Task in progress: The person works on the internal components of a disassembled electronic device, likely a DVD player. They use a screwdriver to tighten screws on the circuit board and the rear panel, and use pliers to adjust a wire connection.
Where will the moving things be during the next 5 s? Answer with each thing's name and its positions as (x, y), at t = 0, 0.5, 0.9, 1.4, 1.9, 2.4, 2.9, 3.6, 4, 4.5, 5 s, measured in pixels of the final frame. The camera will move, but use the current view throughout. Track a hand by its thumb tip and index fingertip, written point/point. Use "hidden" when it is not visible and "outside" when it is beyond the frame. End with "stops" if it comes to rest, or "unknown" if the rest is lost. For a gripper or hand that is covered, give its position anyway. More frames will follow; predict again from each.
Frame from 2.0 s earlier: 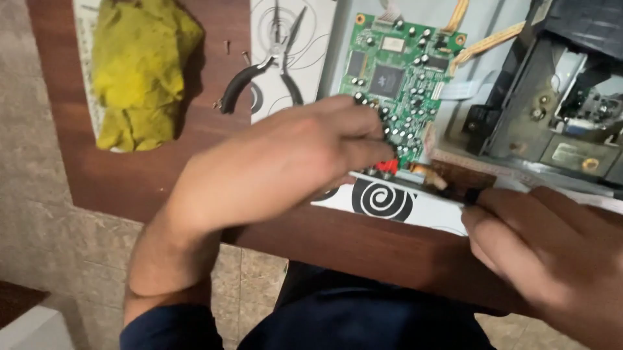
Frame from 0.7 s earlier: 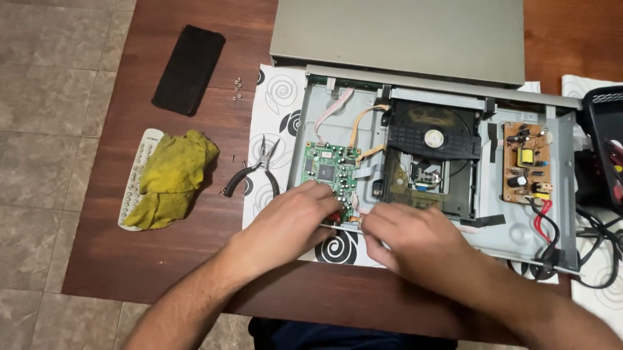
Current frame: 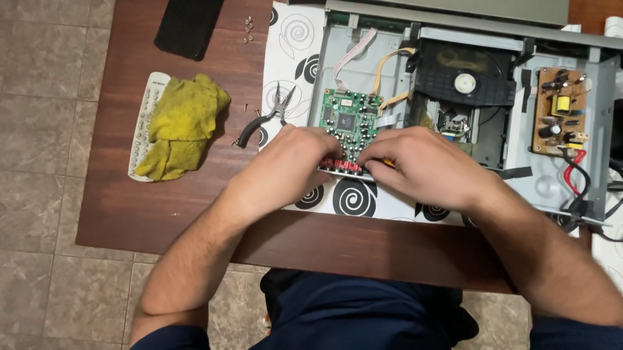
open DVD player chassis: (467, 112) (467, 112) (467, 112) (467, 112) (467, 112) (467, 112) (467, 112) (467, 112) (464, 106) (494, 104) (506, 106)
red and yellow screwdriver: (388, 162) (384, 162) hidden hidden hidden hidden hidden (441, 115) (479, 196) (438, 203) (458, 168)
green circuit board: (349, 126) (349, 127) (351, 127) (348, 130) (350, 132) (348, 138) (349, 139) (351, 129) (354, 125) (367, 106) (372, 89)
left hand: (325, 178)/(337, 156) (333, 180)/(341, 162) (328, 165)/(341, 166) (330, 169)/(345, 161) (329, 171)/(340, 166) (323, 206)/(346, 168) (310, 174)/(348, 173) (349, 169)/(351, 175) (358, 156)/(348, 175) (383, 140)/(386, 132) (397, 115)/(395, 111)
right hand: (370, 162)/(360, 163) (367, 164)/(360, 164) (371, 169)/(369, 164) (360, 101)/(351, 92) (366, 96)/(376, 103) (361, 105)/(364, 115) (363, 108)/(351, 97) (408, 111)/(396, 101) (442, 172)/(438, 180) (426, 182)/(424, 185) (445, 149)/(443, 145)

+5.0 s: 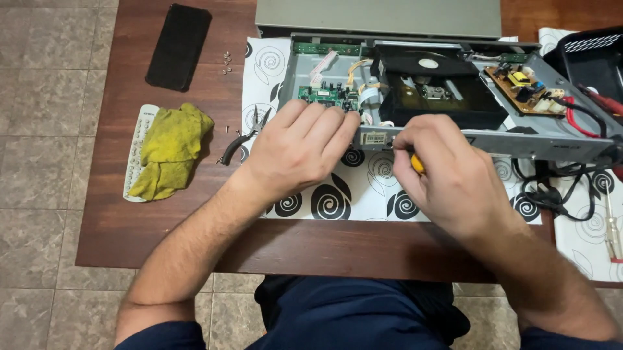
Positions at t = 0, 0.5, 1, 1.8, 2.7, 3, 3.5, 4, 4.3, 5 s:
open DVD player chassis: (438, 102) (460, 68) (476, 55) (483, 61) stops
red and yellow screwdriver: (418, 163) (477, 110) hidden hidden hidden hidden hidden hidden hidden hidden
left hand: (353, 119)/(352, 115) (345, 58)/(352, 69) (365, 72)/(384, 37) (377, 53)/(376, 61) (374, 54)/(374, 66) (373, 54)/(375, 65) (371, 56)/(378, 65) (375, 59)/(382, 64) (377, 63)/(383, 65) (376, 59)/(382, 64)
right hand: (405, 147)/(401, 143) (430, 83)/(436, 92) (420, 72)/(420, 68) (410, 78)/(415, 76) (405, 77)/(418, 84) (411, 86)/(410, 82) (416, 87)/(411, 82) (408, 82)/(416, 80) (410, 84)/(412, 86) (414, 86)/(413, 82)

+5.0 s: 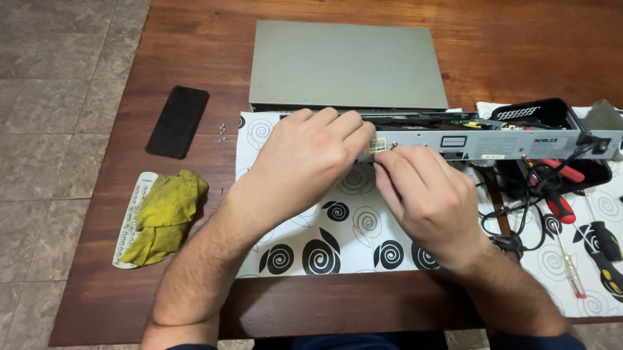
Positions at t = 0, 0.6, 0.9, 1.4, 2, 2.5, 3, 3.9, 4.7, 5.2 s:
red and yellow screwdriver: hidden (428, 203) (383, 211) (423, 228) (500, 215) (481, 221) (460, 227) (473, 220) (455, 207) (433, 221)
left hand: (349, 138)/(354, 142) (343, 157)/(357, 129) (342, 148)/(361, 122) (346, 148)/(360, 122) (343, 150)/(361, 122) (346, 153)/(361, 126) (344, 150)/(360, 125) (349, 152)/(366, 133) (342, 127)/(345, 143) (349, 128)/(350, 140)
right hand: (381, 160)/(380, 156) (414, 218)/(403, 181) (374, 228)/(367, 202) (428, 256)/(413, 204) (511, 229)/(551, 200) (492, 262)/(530, 201) (483, 266)/(534, 283) (521, 203)/(448, 179) (472, 270)/(541, 242) (427, 254)/(502, 270)

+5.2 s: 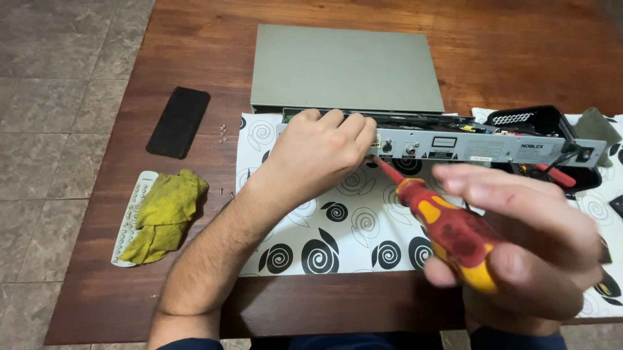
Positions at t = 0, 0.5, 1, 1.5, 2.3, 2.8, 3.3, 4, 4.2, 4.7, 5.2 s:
red and yellow screwdriver: (436, 216) (436, 225) (429, 236) (420, 238) (435, 251) (440, 255) (441, 231) (480, 211) (460, 230) (492, 209) (487, 204)
green circuit board: hidden (293, 123) (297, 119) (310, 116) (306, 118) (307, 119) (303, 120) (298, 123) stops
left hand: (351, 129)/(352, 140) (353, 139)/(357, 146) (345, 135)/(353, 147) (358, 144)/(363, 135) (355, 139)/(359, 146) (357, 140)/(361, 149) (360, 140)/(360, 149) (357, 139)/(360, 150) (361, 142)/(364, 151) (356, 139)/(361, 151) (355, 139)/(360, 150)
right hand: (430, 248)/(504, 259) (402, 230)/(457, 196) (412, 270)/(450, 238) (415, 301)/(441, 260) (468, 313)/(441, 252) (442, 332)/(440, 245) (455, 272)/(479, 298) (466, 251)/(514, 181) (487, 287)/(479, 229) (474, 244)/(510, 206) (464, 231)/(537, 224)

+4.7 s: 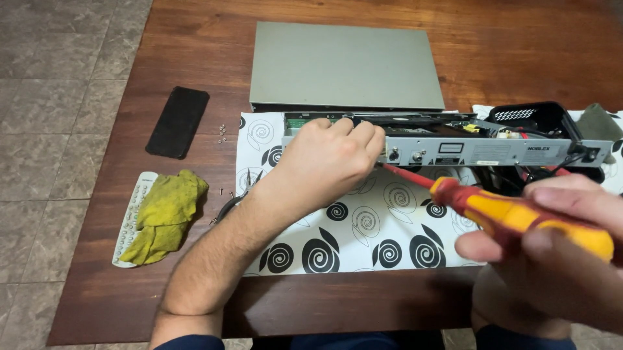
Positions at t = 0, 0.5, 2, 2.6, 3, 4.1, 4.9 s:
open DVD player chassis: (438, 141) (436, 141) (435, 143) (390, 165) (380, 168) (381, 182) (370, 180)
red and yellow screwdriver: (492, 209) (486, 206) (493, 213) (481, 217) (381, 190) (446, 246) (479, 245)
green circuit board: (297, 124) (295, 124) (296, 126) (311, 174) (305, 188) (310, 195) (310, 195)
left hand: (355, 140)/(360, 152) (354, 139)/(359, 151) (356, 144)/(358, 155) (326, 199)/(344, 191) (319, 220)/(324, 221) (284, 240)/(292, 223) (329, 241)/(326, 228)
right hand: (473, 244)/(510, 206) (463, 233)/(536, 226) (496, 257)/(538, 194) (478, 239)/(525, 196) (372, 216)/(379, 166) (404, 240)/(406, 233) (465, 238)/(467, 229)

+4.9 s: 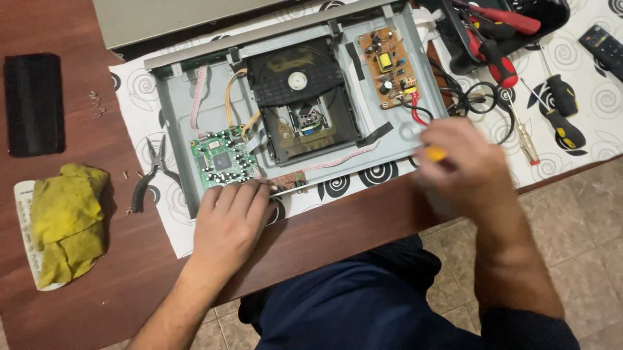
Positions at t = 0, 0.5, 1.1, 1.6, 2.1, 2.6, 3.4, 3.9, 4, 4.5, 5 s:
open DVD player chassis: (302, 112) (297, 110) (285, 107) (300, 102) (354, 95) stops
red and yellow screwdriver: (438, 155) (474, 144) (584, 155) (492, 137) (425, 135) (390, 142) (372, 140) (374, 140) (375, 139) (380, 140) (376, 145)
green circuit board: (224, 161) (224, 161) (224, 161) (224, 161) (297, 127) (288, 139) (277, 146) stops
black power cord: (477, 99) (466, 101) (464, 100) (483, 96) (465, 138) stops
left hand: (274, 198)/(265, 186) (456, 158)/(467, 140) (410, 146)/(428, 145) (415, 178)/(425, 151) (304, 188)/(305, 134) (272, 209)/(282, 142) (267, 206)/(270, 194) (272, 209)/(275, 190) (270, 208)/(274, 189) (269, 206)/(275, 187) (285, 223)/(274, 187)
right hand: (422, 150)/(422, 140) (455, 150)/(465, 129) (495, 116)/(489, 102) (476, 141)/(476, 117) (350, 172)/(349, 145) (327, 185)/(319, 161) (318, 188)/(317, 170) (316, 185)/(321, 169) (320, 186)/(323, 169) (321, 193)/(315, 169) (320, 182)/(319, 172)

